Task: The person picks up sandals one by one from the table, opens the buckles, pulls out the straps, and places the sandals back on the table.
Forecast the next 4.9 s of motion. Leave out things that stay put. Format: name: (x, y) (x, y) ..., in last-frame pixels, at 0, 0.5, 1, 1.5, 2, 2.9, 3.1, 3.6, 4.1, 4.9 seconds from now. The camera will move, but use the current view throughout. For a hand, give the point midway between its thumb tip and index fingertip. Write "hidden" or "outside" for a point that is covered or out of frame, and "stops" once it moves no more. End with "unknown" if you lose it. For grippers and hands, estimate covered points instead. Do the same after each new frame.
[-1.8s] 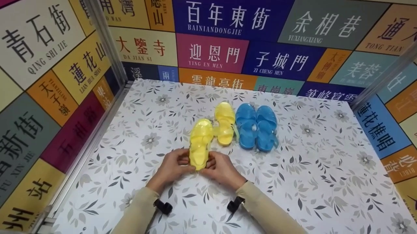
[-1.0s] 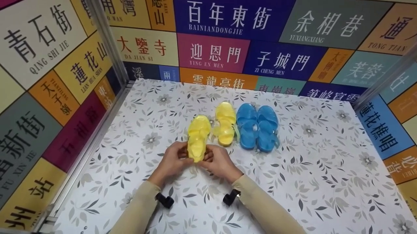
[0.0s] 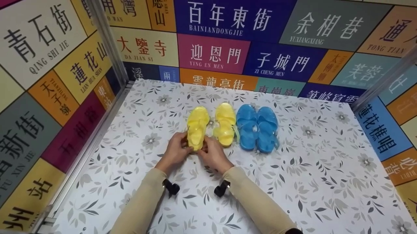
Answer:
left hand: (196, 137) (195, 134) (197, 131) (198, 130) (198, 134) (218, 143) (222, 140) (225, 138) (225, 140) (222, 146)
right hand: (203, 144) (202, 139) (202, 140) (203, 140) (211, 149) (235, 147) (236, 145) (231, 143) (232, 142) (230, 147)

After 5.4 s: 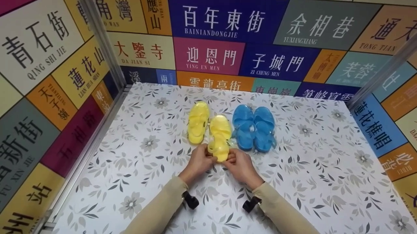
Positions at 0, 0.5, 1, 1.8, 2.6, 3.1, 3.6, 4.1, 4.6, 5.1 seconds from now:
yellow jelly sandal: (220, 138) (220, 143) (219, 146) stops
left hand: (219, 152) (218, 157) (217, 160) (230, 146) (232, 148) stops
right hand: (228, 154) (228, 161) (229, 164) (236, 155) (234, 153) (233, 155) (234, 155) (232, 153) stops

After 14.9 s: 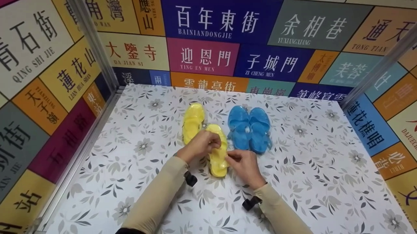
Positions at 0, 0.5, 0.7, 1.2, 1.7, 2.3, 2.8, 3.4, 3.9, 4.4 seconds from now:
yellow jelly sandal: (217, 150) (216, 150) (216, 151) (215, 151) (215, 151) (216, 149) (217, 141) (218, 133) (217, 131) (216, 128)
left hand: (223, 143) (226, 145) (226, 145) (213, 145) (218, 167) (219, 162) (218, 152) (217, 143) (218, 142) (218, 138)
right hand: (229, 152) (227, 151) (227, 150) (229, 153) (226, 164) (225, 163) (224, 157) (224, 147) (223, 143) (224, 139)

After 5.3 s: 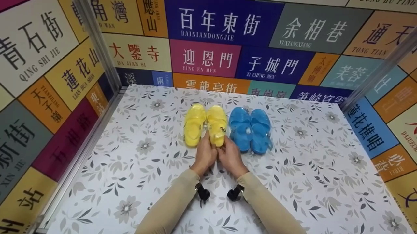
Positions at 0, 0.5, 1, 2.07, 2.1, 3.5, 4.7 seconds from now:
left hand: (216, 134) (217, 142) (219, 149) (238, 145) (238, 144) (240, 140) (239, 144)
right hand: (222, 139) (225, 142) (232, 151) (253, 149) (253, 149) (249, 145) (249, 147)

